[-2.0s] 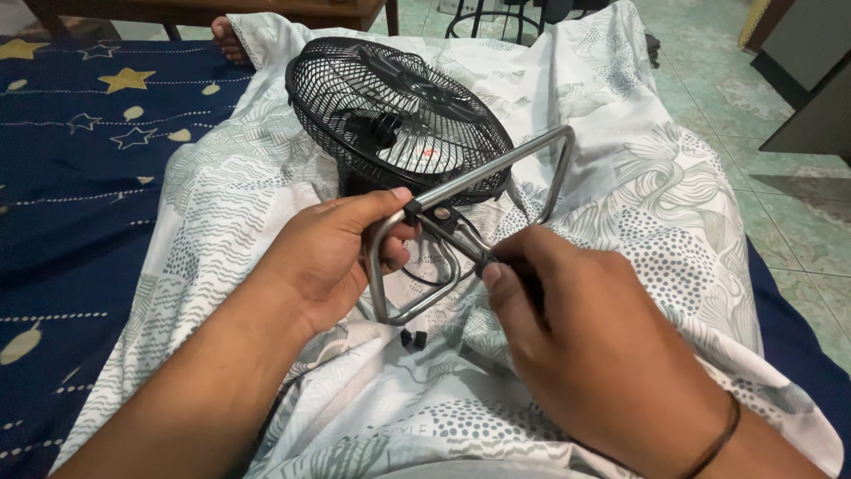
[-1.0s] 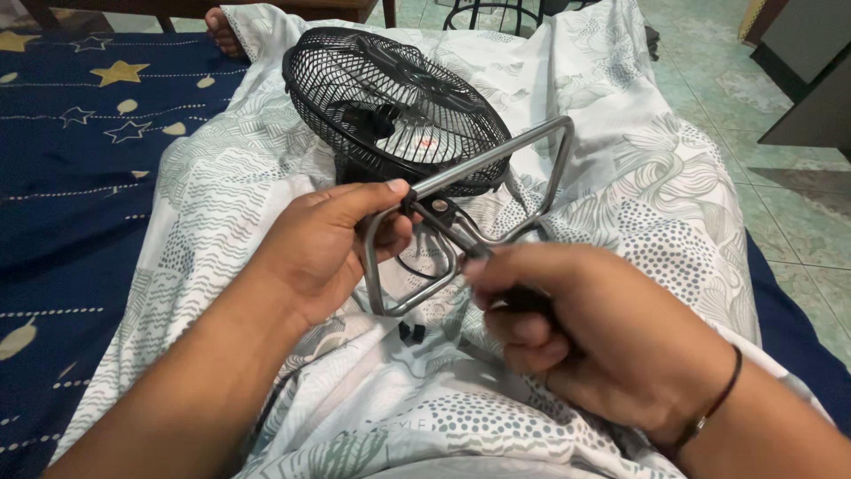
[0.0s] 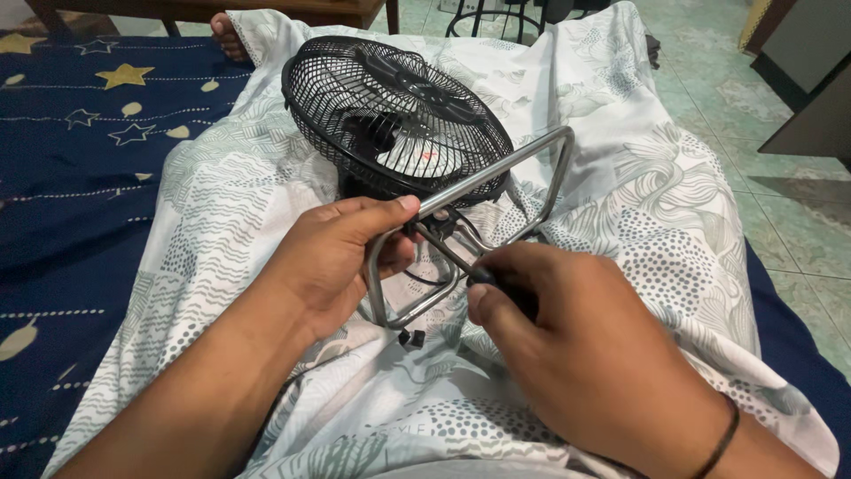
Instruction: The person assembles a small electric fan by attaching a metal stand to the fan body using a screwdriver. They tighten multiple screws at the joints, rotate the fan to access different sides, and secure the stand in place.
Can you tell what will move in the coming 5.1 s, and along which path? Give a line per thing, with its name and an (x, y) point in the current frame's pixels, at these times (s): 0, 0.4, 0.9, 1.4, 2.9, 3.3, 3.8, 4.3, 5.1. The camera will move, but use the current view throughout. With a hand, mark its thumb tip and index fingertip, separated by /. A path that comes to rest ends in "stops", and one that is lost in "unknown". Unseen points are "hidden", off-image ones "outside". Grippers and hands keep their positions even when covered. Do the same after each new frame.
small black fan with metal stand: (419, 168) (418, 165) (430, 148) (426, 144) (411, 130) stops
black-handled screwdriver: (497, 285) (495, 283) (528, 293) (412, 321) (501, 211) (505, 204) (505, 204) (494, 209) (558, 204)
black rubber foot: (418, 339) (418, 339) (418, 339) (412, 336) (425, 212) (432, 209) (430, 209) (423, 208) (421, 209)
left hand: (405, 202)/(405, 220) (391, 202)/(396, 215) (379, 111)/(387, 101) (382, 94)/(389, 81) (398, 203)/(400, 185) (404, 209)/(409, 184) (422, 227)/(413, 185) (432, 233)/(409, 168) (433, 229)/(405, 186)
right hand: (464, 292)/(470, 276) (502, 265)/(473, 283) (526, 323)/(512, 302) (416, 351)/(433, 319) (437, 210)/(429, 193) (445, 204)/(434, 192) (442, 203)/(434, 193) (432, 206)/(435, 200) (557, 233)/(557, 196)

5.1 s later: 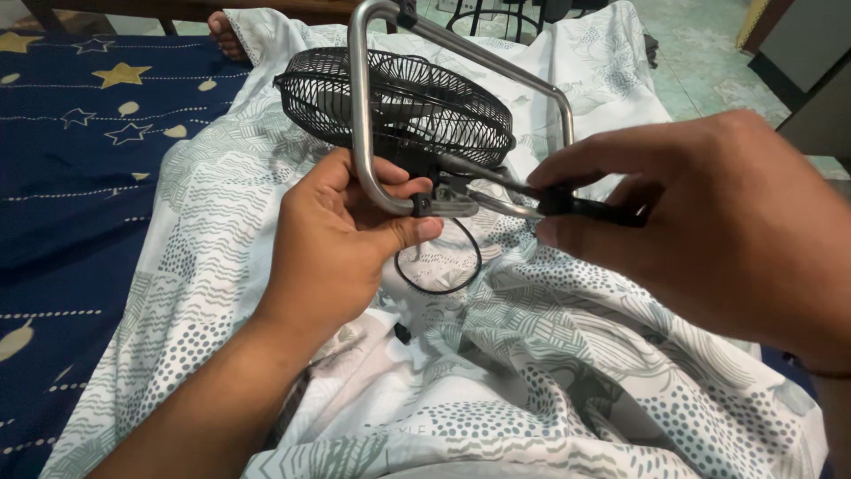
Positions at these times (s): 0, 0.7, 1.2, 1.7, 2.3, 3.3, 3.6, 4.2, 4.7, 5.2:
black-handled screwdriver: (558, 201) (555, 213) (563, 207) (518, 189) (539, 202) (559, 199) (557, 199) (563, 176) (558, 189) (555, 168)
right hand: (557, 230)/(557, 193) (547, 232)/(534, 199) (554, 236)/(565, 207) (531, 150)/(552, 111) (544, 168)/(568, 170) (547, 210)/(555, 174) (542, 215)/(553, 175) (565, 197)/(545, 124) (550, 196)/(572, 171) (547, 138)/(588, 118)

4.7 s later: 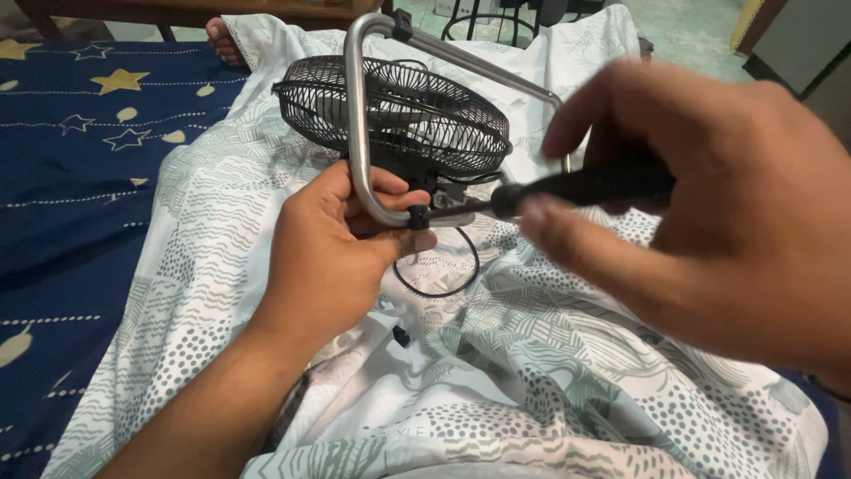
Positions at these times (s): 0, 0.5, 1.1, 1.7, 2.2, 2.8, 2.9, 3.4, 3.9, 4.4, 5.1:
small black fan with metal stand: (407, 136) (407, 133) (408, 136) (406, 136) (403, 134) (405, 135) (408, 136) (404, 136) (400, 133) (393, 128) (390, 131)
black-handled screwdriver: (552, 192) (548, 172) (526, 192) (540, 173) (536, 177) (538, 170) (558, 155) (526, 166) (527, 146) (613, 145) (592, 180)
black rubber foot: (418, 217) (420, 216) (420, 219) (416, 213) (413, 216) (412, 212) (418, 216) (404, 204) (406, 207) (377, 179) (365, 185)
left hand: (420, 236)/(405, 195) (424, 237)/(407, 194) (424, 238)/(407, 196) (421, 230)/(402, 191) (423, 236)/(401, 193) (418, 230)/(398, 185) (420, 232)/(403, 189) (413, 218)/(390, 179) (416, 225)/(386, 185) (392, 199)/(359, 153) (333, 119)/(324, 115)
right hand: (543, 199)/(565, 174) (540, 142)/(579, 122) (541, 162)/(573, 92) (502, 174)/(590, 33) (507, 181)/(548, 60) (505, 178)/(568, 95) (513, 162)/(582, 88) (496, 186)/(551, 118) (500, 162)/(556, 83) (628, 96)/(634, 83) (417, 335)/(419, 322)

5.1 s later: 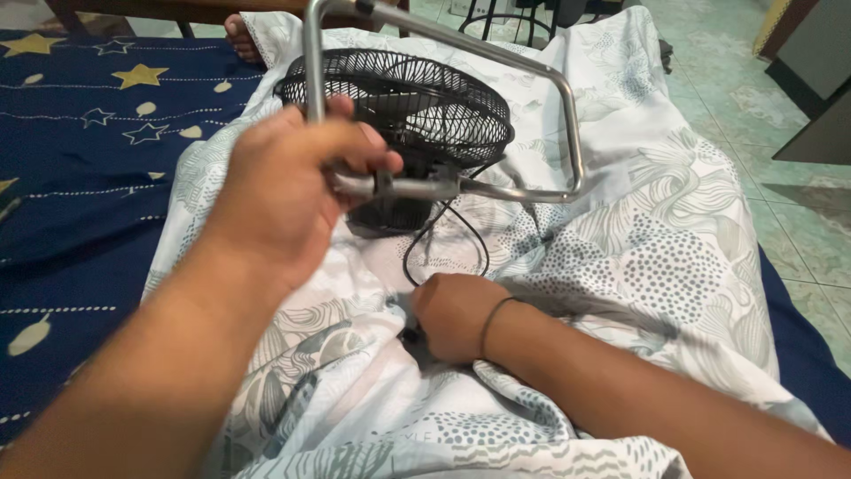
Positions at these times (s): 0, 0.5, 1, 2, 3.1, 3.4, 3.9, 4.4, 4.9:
small black fan with metal stand: (410, 129) (389, 143) (395, 151) (427, 223) (408, 229) (410, 238) (407, 242) (404, 233) (405, 231)
black-handled screwdriver: (615, 182) (602, 199) (593, 237) (634, 240) (628, 197) (625, 181) (619, 185) (617, 176) (666, 200)
black rubber foot: (383, 184) (264, 229) (267, 222) (282, 347) (302, 386) hidden hidden hidden hidden
black rubber foot: (410, 337) (537, 197) (548, 164) (601, 214) (561, 165) (562, 150) (560, 176) (562, 176) (563, 167)
left hand: (354, 117)/(344, 113) (194, 97)/(222, 147) (335, 69)/(328, 14) (466, 183)/(417, 190) (480, 152)/(505, 132) (513, 166)/(522, 151) (529, 182)/(535, 164) (553, 207)/(539, 165) (553, 186)/(532, 162)
right hand: (428, 335)/(431, 321) (528, 222)/(521, 209) (544, 174)/(538, 174) (588, 241)/(587, 228) (552, 186)/(557, 179) (555, 161)/(556, 155) (563, 180)/(564, 178) (571, 179)/(565, 184) (647, 162)/(621, 151)

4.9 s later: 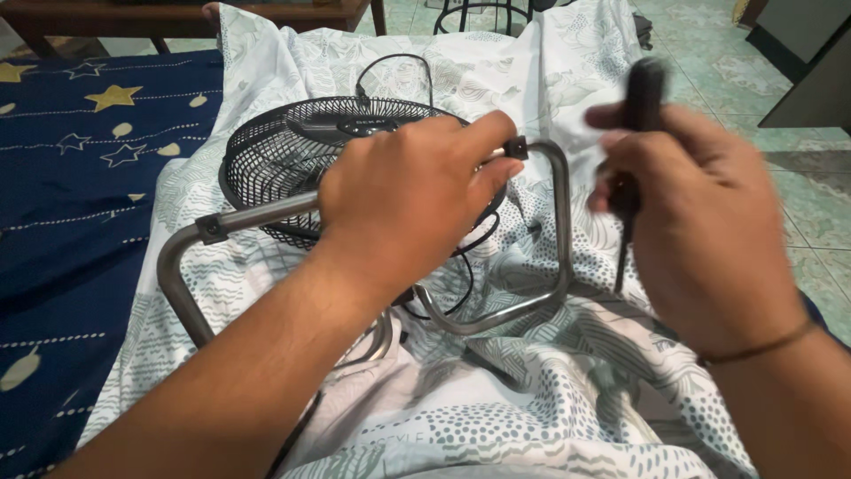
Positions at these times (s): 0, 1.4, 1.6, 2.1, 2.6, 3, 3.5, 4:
small black fan with metal stand: (376, 226) (376, 228) (377, 229) (375, 227) (397, 238) (396, 236) (402, 232) (399, 229)
black-handled screwdriver: (633, 173) (670, 141) (658, 145) (620, 179) (655, 183) (667, 221) (655, 225) (627, 239)
black rubber foot: (516, 148) (516, 143) (515, 144) (522, 149) (535, 159) (534, 166) stops
left hand: (519, 169)/(498, 146) (515, 161)/(495, 146) (515, 160)/(496, 146) (520, 173)/(521, 141) (561, 129)/(534, 188) (550, 135)/(535, 187) (559, 145)/(531, 187) (550, 144)/(540, 189)
right hand: (610, 136)/(585, 127) (630, 176)/(708, 117) (607, 172)/(697, 112) (555, 186)/(633, 154) (589, 173)/(677, 147) (616, 223)/(699, 209) (628, 227)/(720, 220) (618, 260)/(638, 289)

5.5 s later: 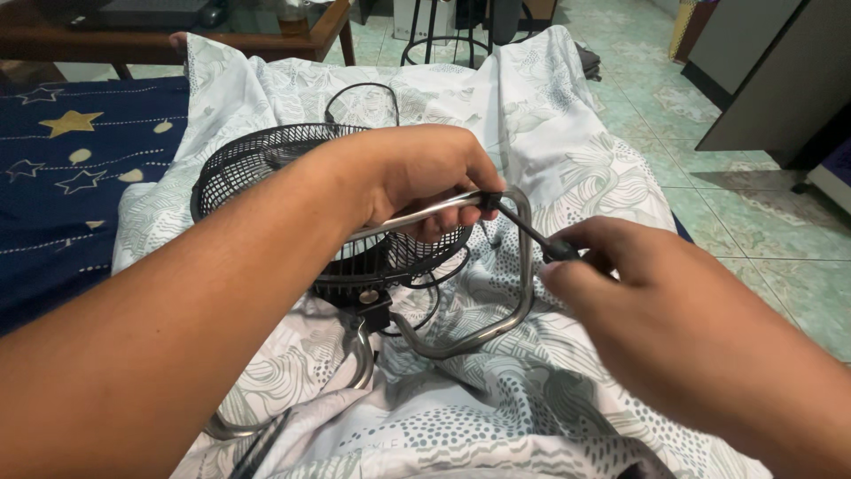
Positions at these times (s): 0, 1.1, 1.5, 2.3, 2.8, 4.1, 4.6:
black-handled screwdriver: (561, 251) (555, 212) (554, 217) (531, 201) (575, 258) (578, 268) (580, 269)
left hand: (500, 186)/(487, 216) (490, 158)/(477, 205) (473, 174)/(479, 203) (487, 182)/(486, 211) (482, 178)/(489, 190) (485, 185)/(495, 183) (482, 187)/(496, 183)
right hand: (575, 284)/(579, 286) (499, 210)/(503, 208) (493, 214)/(499, 211) (483, 203)/(494, 210) (553, 269)/(566, 228) (579, 292)/(554, 243) (579, 295)/(555, 245)

